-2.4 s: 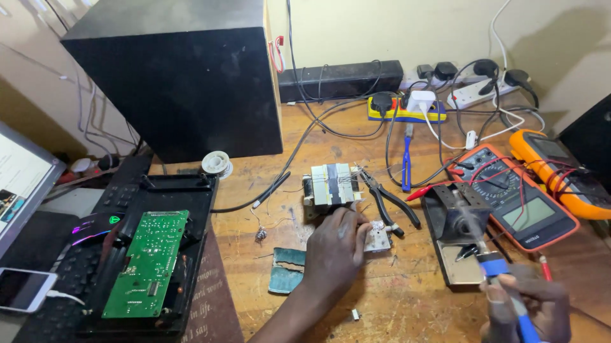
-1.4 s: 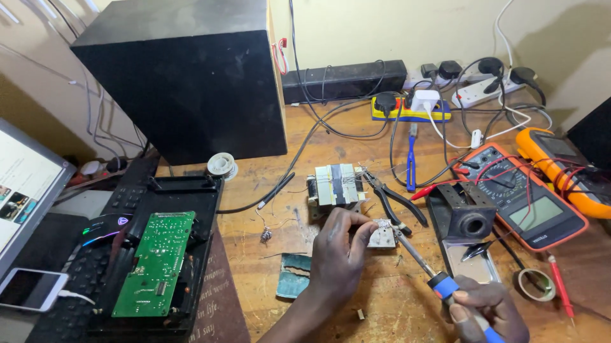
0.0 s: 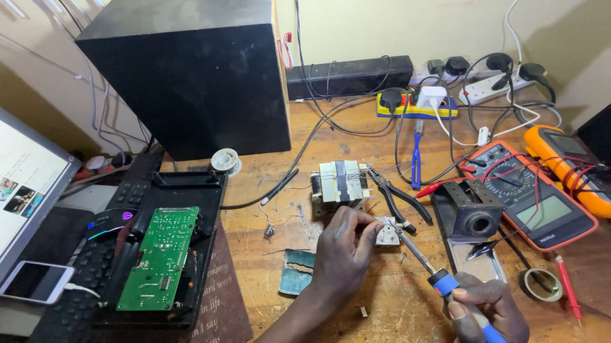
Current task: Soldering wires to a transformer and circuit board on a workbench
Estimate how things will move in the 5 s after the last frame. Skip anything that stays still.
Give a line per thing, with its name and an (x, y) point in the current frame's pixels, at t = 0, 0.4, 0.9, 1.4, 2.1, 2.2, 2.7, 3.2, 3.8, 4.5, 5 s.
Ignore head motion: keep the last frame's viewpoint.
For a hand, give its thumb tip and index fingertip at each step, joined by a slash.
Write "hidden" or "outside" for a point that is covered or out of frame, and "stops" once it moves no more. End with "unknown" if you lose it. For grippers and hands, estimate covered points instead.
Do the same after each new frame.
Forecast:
blue-handled soldering iron: (443, 283) (442, 282) (443, 284) (450, 271) (436, 270) (437, 270) (436, 269) (438, 270) (427, 277) (440, 280) (433, 279)
right hand: (450, 305)/(458, 295) (447, 305)/(455, 296) (447, 305)/(455, 297) (451, 290)/(464, 277) (438, 289)/(445, 278) (439, 288)/(446, 277) (435, 291)/(440, 282) (438, 298)/(439, 288) (420, 301)/(421, 298) (432, 306)/(436, 298) (425, 305)/(428, 299)

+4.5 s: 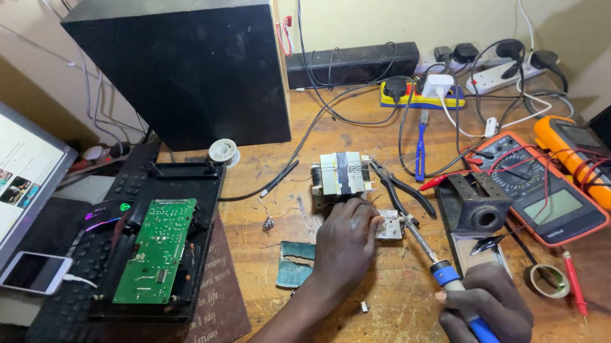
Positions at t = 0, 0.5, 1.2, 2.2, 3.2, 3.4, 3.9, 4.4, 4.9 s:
right hand: (436, 302)/(440, 294) (428, 301)/(432, 295) (439, 295)/(442, 295) (439, 302)/(444, 291) (441, 301)/(445, 291) (442, 300)/(446, 292) (440, 297)/(441, 294) (458, 298)/(458, 290) (458, 299)/(458, 284)

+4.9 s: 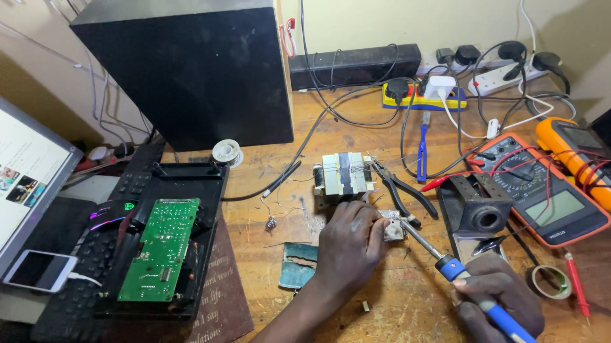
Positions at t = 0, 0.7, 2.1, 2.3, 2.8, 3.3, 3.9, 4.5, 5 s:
blue-handled soldering iron: (452, 269) (455, 268) (459, 266) (469, 266) (470, 267) (470, 270) (467, 268) (485, 267) (460, 269)
left hand: (384, 220)/(377, 219) (382, 219)/(376, 220) (385, 218)/(378, 216) (385, 217)/(379, 214) (383, 218)/(385, 216) (385, 221)/(390, 222) (370, 219)/(371, 217) (369, 211)/(368, 210) (333, 209)/(346, 204)
right hand: (459, 299)/(459, 284) (459, 287)/(468, 277) (464, 286)/(477, 275) (476, 286)/(487, 275) (481, 293)/(486, 281) (478, 297)/(486, 282) (468, 290)/(473, 282) (500, 293)/(502, 269) (474, 284)/(482, 275)

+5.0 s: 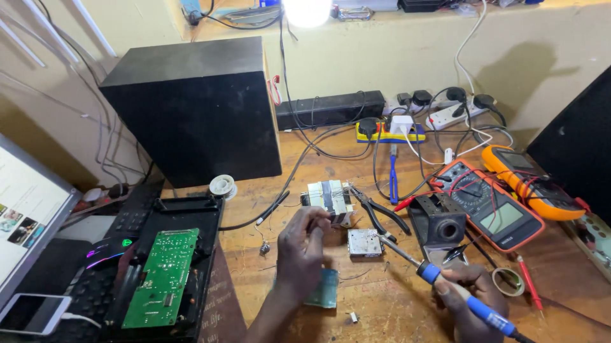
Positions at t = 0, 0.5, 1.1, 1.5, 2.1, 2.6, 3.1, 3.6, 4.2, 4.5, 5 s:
blue-handled soldering iron: (430, 273) (406, 251) (410, 267) (395, 277) (367, 278) (394, 278) (376, 273) (378, 272) (380, 286) (387, 281) (374, 274)
torn teal-backed sandpaper: (320, 288) (316, 286) (320, 237) (333, 226) (323, 242) (327, 246) (328, 235) (329, 231) stops
left hand: (319, 227)/(329, 221) (316, 321)/(325, 253) (319, 227)/(307, 208) (335, 224)/(334, 214) (324, 237)/(324, 233) (313, 246)/(322, 233) (330, 236)/(330, 219) (331, 237)/(331, 237) (336, 238)/(340, 236) (334, 233)/(335, 235) (331, 235)/(338, 238)
right hand: (441, 285)/(447, 276) (397, 279)/(413, 264) (415, 297)/(418, 281) (402, 295)/(400, 290) (371, 303)/(369, 291) (401, 307)/(415, 313) (385, 299)/(398, 302) (386, 297)/(399, 296) (387, 320)/(404, 319) (392, 312)/(408, 315) (387, 305)/(389, 311)

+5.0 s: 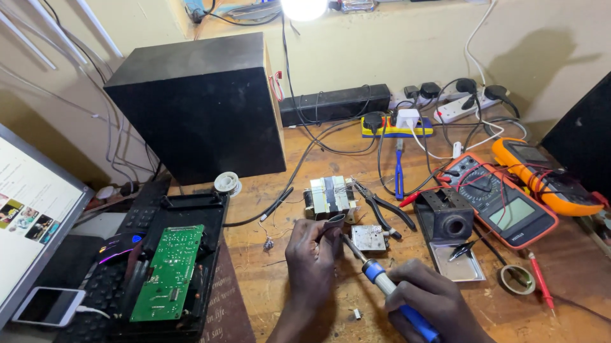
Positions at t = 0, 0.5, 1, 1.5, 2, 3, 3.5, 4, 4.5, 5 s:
blue-handled soldering iron: (374, 272) (382, 271) (381, 268) (406, 275) (456, 248) (434, 230) (412, 271) (413, 284) (447, 286) (422, 223)
torn teal-backed sandpaper: (333, 229) (334, 230) (335, 230) (323, 231) (313, 231) (331, 234) (342, 241) (350, 246) (352, 247) (346, 242)
small silver metal circuit module: (368, 238) (368, 238) (368, 238) (368, 238) (368, 238) (368, 238) (368, 238) (368, 238) (374, 234) (364, 218)
left hand: (331, 232)/(339, 235) (335, 234)/(343, 238) (329, 235)/(333, 226) (322, 233)/(322, 224) (313, 242)/(312, 231) (301, 215)/(299, 197) (327, 240)/(328, 234) (336, 257)/(337, 253) (337, 257)/(337, 254) (335, 219)/(333, 219)
right hand: (387, 303)/(389, 310) (397, 305)/(400, 301) (391, 291)/(401, 291) (428, 309)/(435, 311) (489, 259)/(489, 248) (472, 232)/(456, 229) (441, 277)/(446, 292) (433, 293)/(431, 302) (453, 299)/(449, 293) (447, 238)/(452, 232)

